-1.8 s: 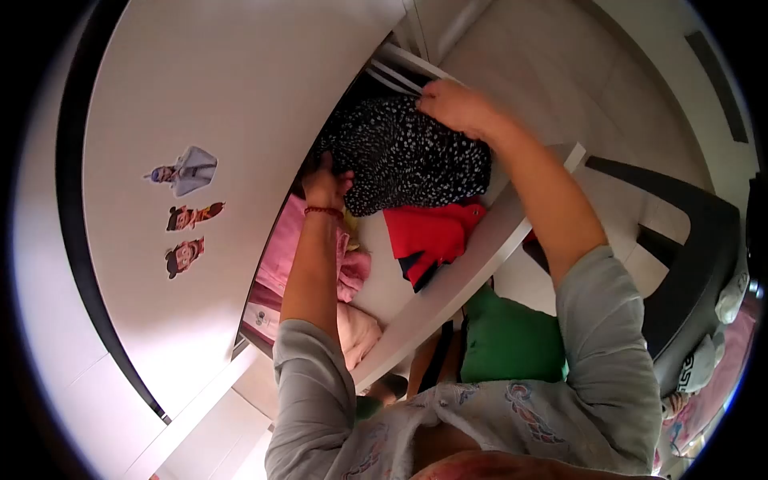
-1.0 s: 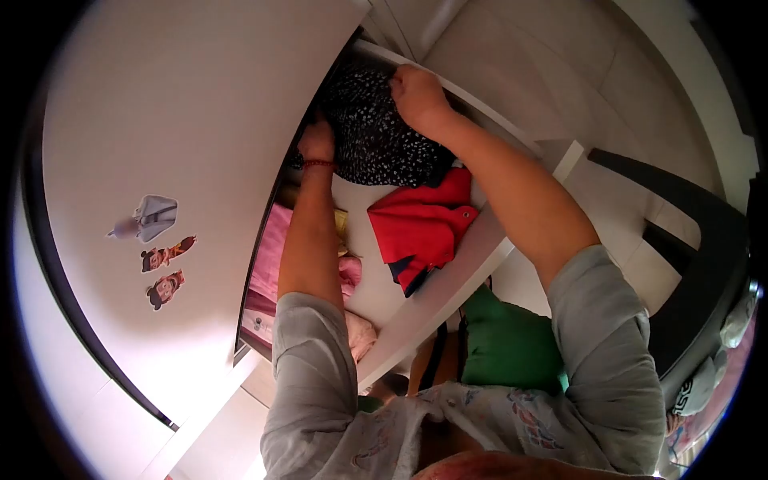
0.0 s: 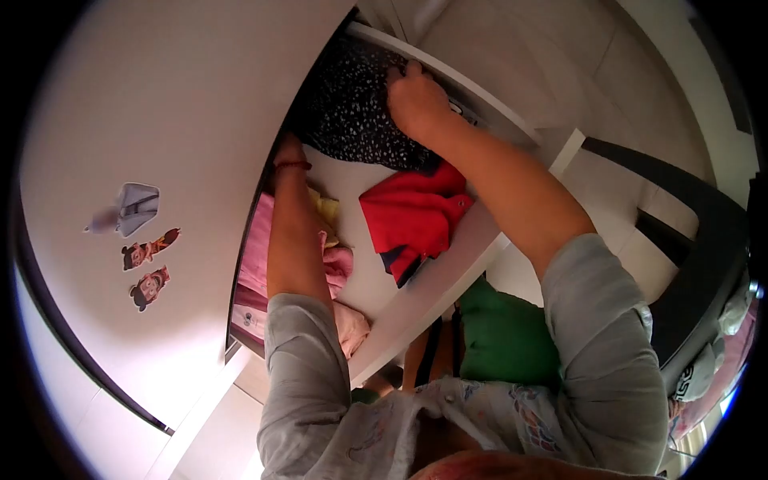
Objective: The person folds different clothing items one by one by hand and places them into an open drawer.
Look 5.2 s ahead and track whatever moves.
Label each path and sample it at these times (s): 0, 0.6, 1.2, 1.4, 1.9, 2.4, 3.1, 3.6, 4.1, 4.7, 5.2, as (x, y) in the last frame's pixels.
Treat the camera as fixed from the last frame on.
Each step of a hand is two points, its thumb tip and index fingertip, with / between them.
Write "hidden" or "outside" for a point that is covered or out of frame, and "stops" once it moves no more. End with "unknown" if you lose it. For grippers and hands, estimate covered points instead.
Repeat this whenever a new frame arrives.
black garment with white speckles: (354, 113) (384, 125) (386, 132) (379, 151) (364, 124) (368, 131) (345, 171) (341, 174) (324, 194) (344, 191) (344, 191)
left hand: (280, 119)/(264, 118) (373, 78)/(351, 51) (373, 79)/(360, 50) (373, 83)/(358, 56) (313, 127)/(326, 118) (325, 132)/(330, 125) (331, 209)/(304, 195) (374, 227)/(344, 201) (404, 294)/(400, 265) (296, 437)/(291, 427) (327, 420)/(326, 417)
right hand: (400, 94)/(399, 72) (398, 99)/(401, 72) (408, 98)/(407, 69) (373, 105)/(371, 63) (382, 107)/(386, 72) (373, 115)/(381, 77) (347, 159)/(344, 117) (366, 197)/(344, 141) (355, 224)/(326, 184) (270, 414)/(268, 400) (307, 444)/(309, 436)

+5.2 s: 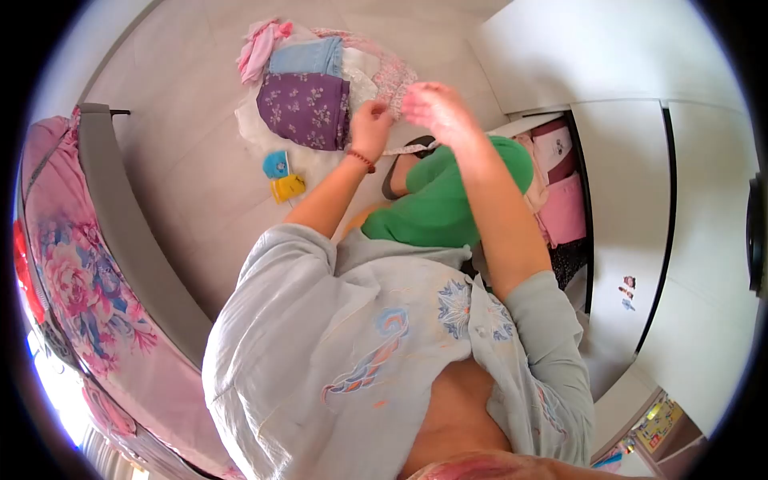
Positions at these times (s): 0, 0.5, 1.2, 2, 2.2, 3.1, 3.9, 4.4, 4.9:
purple floral pants: (304, 109) (295, 102) (304, 106) (627, 173) (639, 224) (637, 328) (642, 341) (622, 329) (619, 340)
left hand: (388, 110)/(384, 105) (346, 99)/(330, 80) (263, 111)/(269, 84) (538, 178)/(550, 110) (623, 206)/(617, 123) (657, 300)/(663, 291) (613, 334)/(633, 302) (516, 253)/(539, 248) (530, 217)/(544, 217)
right hand: (413, 83)/(408, 85) (378, 95)/(380, 101) (373, 115)/(375, 125) (650, 160)/(654, 128) (670, 207)/(685, 182) (654, 305)/(667, 298) (668, 336)/(685, 330) (691, 391)/(706, 390) (676, 400)/(689, 400)

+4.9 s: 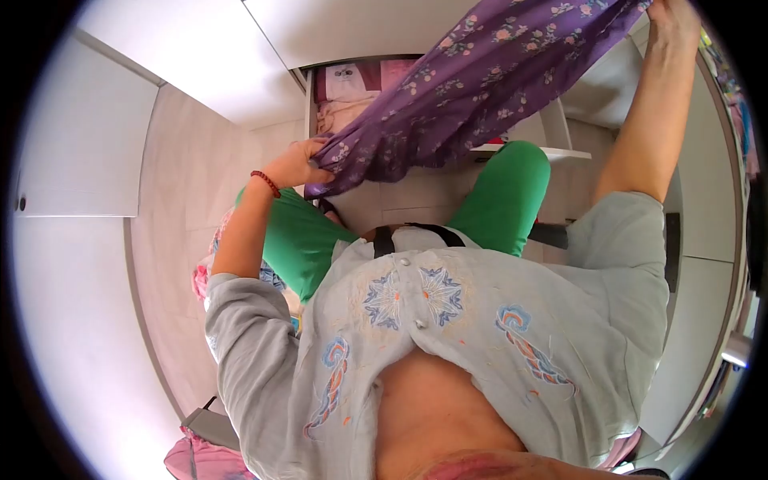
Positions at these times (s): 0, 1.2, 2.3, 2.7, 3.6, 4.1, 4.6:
purple floral pants: (462, 96) (409, 137) (563, 70) (394, 42) (387, 132) (357, 83) (387, 246)
left hand: (327, 174)/(337, 154) (234, 165)/(243, 154) (172, 79)/outside (186, 63)/outside unknown

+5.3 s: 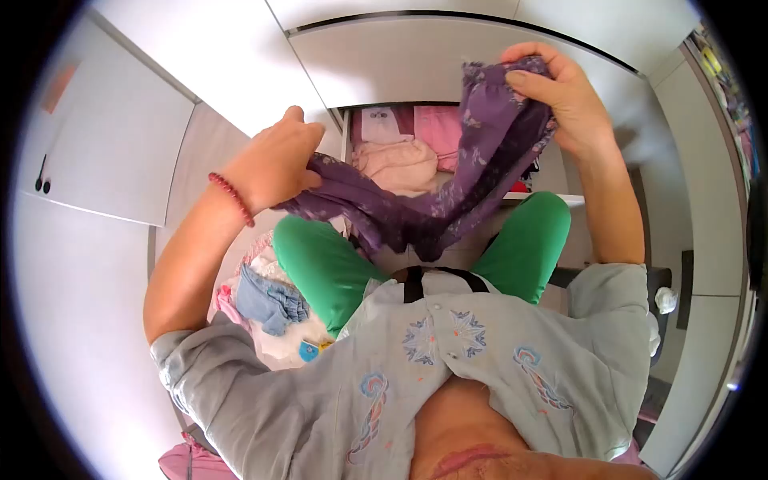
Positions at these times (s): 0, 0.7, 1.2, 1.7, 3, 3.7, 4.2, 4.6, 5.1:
purple floral pants: (426, 218) (420, 180) (433, 166) (387, 160) (415, 173) (411, 188) (424, 172) (434, 170) (424, 170)
left hand: (306, 165)/(313, 138) (278, 83)/(295, 64) (318, 91)/(344, 78) (319, 83)/(338, 65) (389, 110)/(385, 82) (411, 152)/(414, 131) (400, 127)/(394, 113) (408, 120)/(400, 106) (397, 119)/(391, 108)
right hand: (511, 74)/(503, 57) (515, 17)/(506, 0) (463, 87)/(442, 72) (405, 173)/(419, 94) (431, 87)/(426, 88) (446, 103)/(438, 94) (451, 118)/(439, 103) (462, 123)/(460, 106) (424, 171)/(446, 129)

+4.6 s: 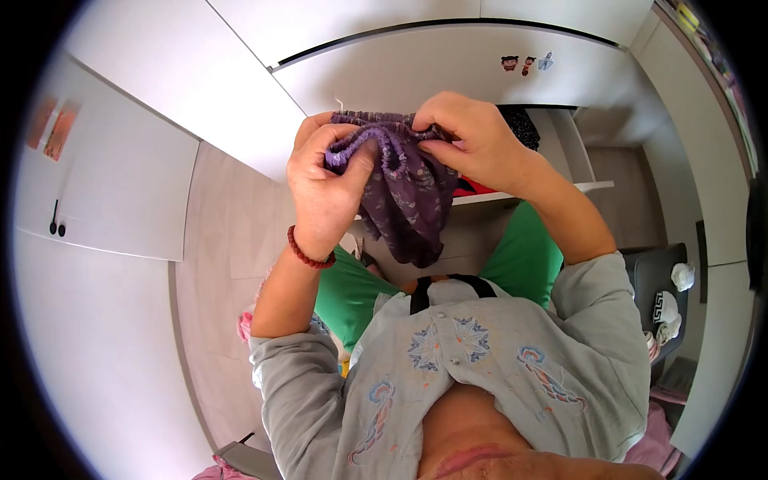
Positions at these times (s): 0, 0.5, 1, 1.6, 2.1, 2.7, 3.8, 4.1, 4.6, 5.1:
purple floral pants: (404, 186) (395, 188) (385, 184) (391, 207) (381, 224) (429, 202) (449, 177) (481, 213) (480, 242) (430, 241)
left hand: (372, 143)/(363, 131) (365, 143)/(357, 135) (348, 146)/(343, 125) (370, 155)/(381, 123) (387, 162)/(399, 134) (397, 220)/(388, 181) (340, 202)/(344, 194) (366, 291)/(381, 288) unknown
right hand: (427, 135)/(420, 120) (394, 188)/(410, 145) (423, 112)/(408, 87) (439, 111)/(404, 87) (409, 166)/(387, 134) (404, 164)/(379, 142) (545, 48)/(541, 44) (594, 95)/(589, 62) (461, 89)/(461, 73) (473, 193)/(489, 217)

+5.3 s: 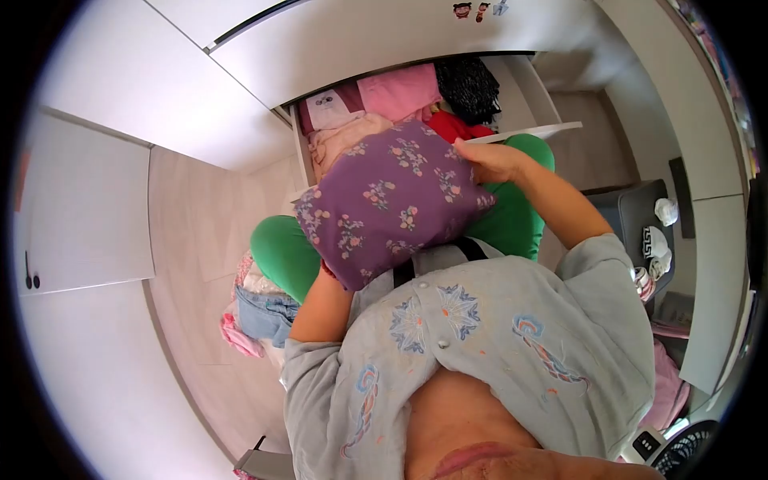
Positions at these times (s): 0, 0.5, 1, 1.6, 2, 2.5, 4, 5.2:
purple floral pants: (390, 202) (387, 187) (395, 170) (403, 125) (399, 119) (410, 94) (422, 131) (377, 171)
right hand: (454, 131)/(431, 156) (458, 121)/(427, 130) (482, 102)/(467, 84) (479, 79)/(457, 63) (468, 49)/(461, 40) (470, 22)/(468, 21) (468, 118)/(442, 81) (455, 197)/(420, 183)

